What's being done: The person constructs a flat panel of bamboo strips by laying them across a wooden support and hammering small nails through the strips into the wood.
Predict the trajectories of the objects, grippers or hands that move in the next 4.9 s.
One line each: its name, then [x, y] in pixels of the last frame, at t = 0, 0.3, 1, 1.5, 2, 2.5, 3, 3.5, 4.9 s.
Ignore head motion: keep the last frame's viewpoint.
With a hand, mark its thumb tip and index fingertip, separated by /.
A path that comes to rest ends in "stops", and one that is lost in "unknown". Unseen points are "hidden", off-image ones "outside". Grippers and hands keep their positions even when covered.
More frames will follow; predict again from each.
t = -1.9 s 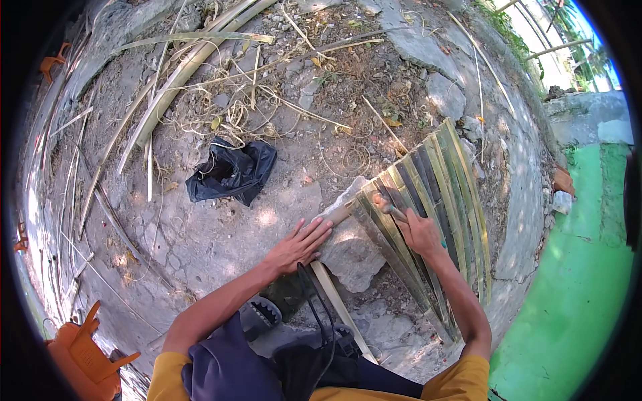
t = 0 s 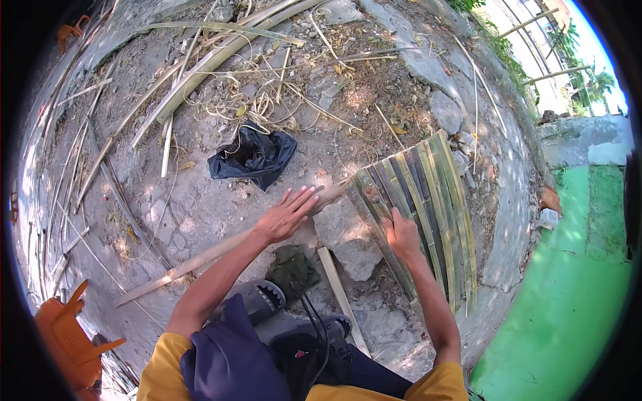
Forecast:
hammer with teal grip: [384, 211] [377, 207] [384, 192] [378, 179] [382, 203] [379, 182] [367, 197] [433, 226] hidden
left hand: [303, 217]/[315, 194] [310, 242]/[329, 220] [321, 240]/[336, 218] stops
right hand: [383, 215]/[391, 214] [372, 209]/[380, 203] [381, 212]/[386, 204] [380, 195]/[387, 193] [376, 204]/[381, 196] [381, 192]/[385, 191] [367, 208]/[373, 204] [420, 235]/[422, 240] [386, 296]/[415, 286]

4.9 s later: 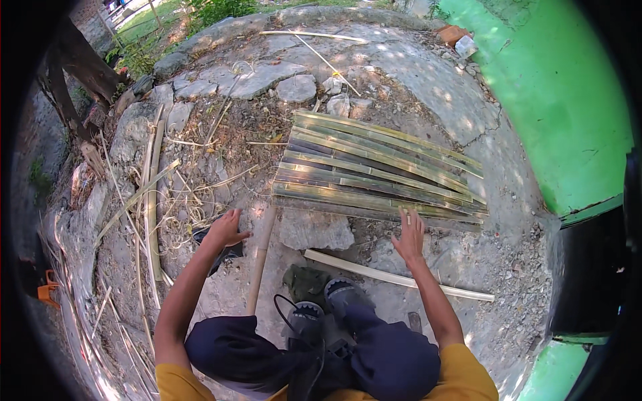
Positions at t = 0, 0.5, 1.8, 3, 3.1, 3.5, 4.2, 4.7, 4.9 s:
left hand: [252, 234]/[239, 208] [314, 221]/[314, 185] [283, 210]/[272, 190] stops
right hand: [394, 235]/[403, 208] [389, 222]/[386, 201] [394, 210]/[400, 201] [388, 225]/[391, 187] [385, 225]/[388, 188] [392, 205]/[397, 195] [394, 206]/[398, 196] [388, 204]/[395, 185] [385, 201]/[395, 184]

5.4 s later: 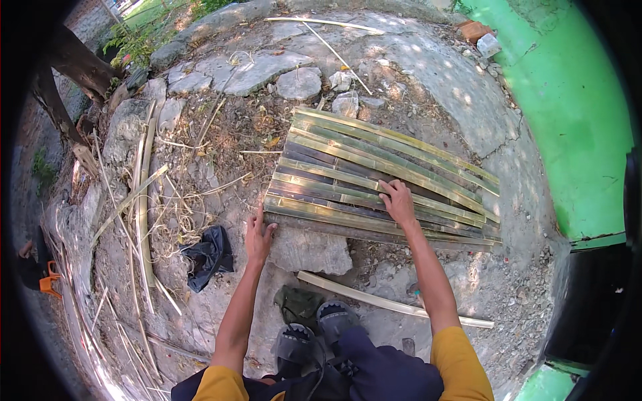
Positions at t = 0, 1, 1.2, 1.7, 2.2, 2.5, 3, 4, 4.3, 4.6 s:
single bamboo strip: [395, 306] [395, 306] [395, 306] [395, 306] [395, 306] [395, 306] [392, 302] [367, 275] [363, 270] [371, 271]
left hand: [274, 223]/[259, 201] [275, 222]/[261, 200] [276, 222]/[261, 199] [276, 222]/[261, 199] [276, 222]/[261, 199] [268, 222]/[253, 206] [269, 217]/[264, 227] [264, 220]/[261, 213] [263, 223]/[254, 214] [261, 221]/[254, 214]
right hand: [383, 194]/[383, 179] [381, 191]/[385, 182] [383, 191]/[386, 179] [382, 192]/[388, 181] [383, 190]/[390, 180] [383, 226]/[387, 212] [360, 293]/[363, 280] [326, 254]/[322, 241] [353, 279]/[354, 257] [387, 283]/[386, 267]

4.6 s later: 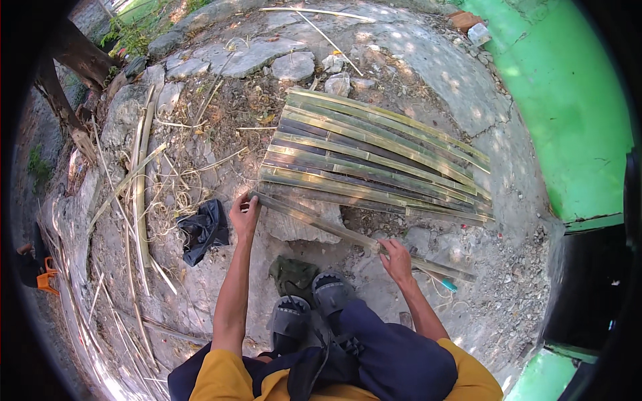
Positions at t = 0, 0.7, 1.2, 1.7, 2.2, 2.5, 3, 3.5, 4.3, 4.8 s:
single bamboo strip: [365, 242] [371, 216] [371, 213] [373, 216] [381, 217] [374, 216] [367, 219] stops
left hand: [256, 195]/[249, 189] [260, 195]/[253, 191] [261, 194]/[255, 191] [262, 196]/[256, 193] [261, 193]/[260, 199] [257, 194]/[257, 199] [259, 203]/[258, 206] [265, 194]/[268, 192] stops
right hand: [381, 255]/[380, 238] [391, 225]/[396, 214] [395, 224]/[399, 214] [396, 226]/[400, 214] [415, 241]/[421, 229] [422, 271]/[426, 261] [391, 225]/[398, 207] [397, 242]/[401, 230] [391, 226]/[390, 224] [392, 212]/[383, 209]

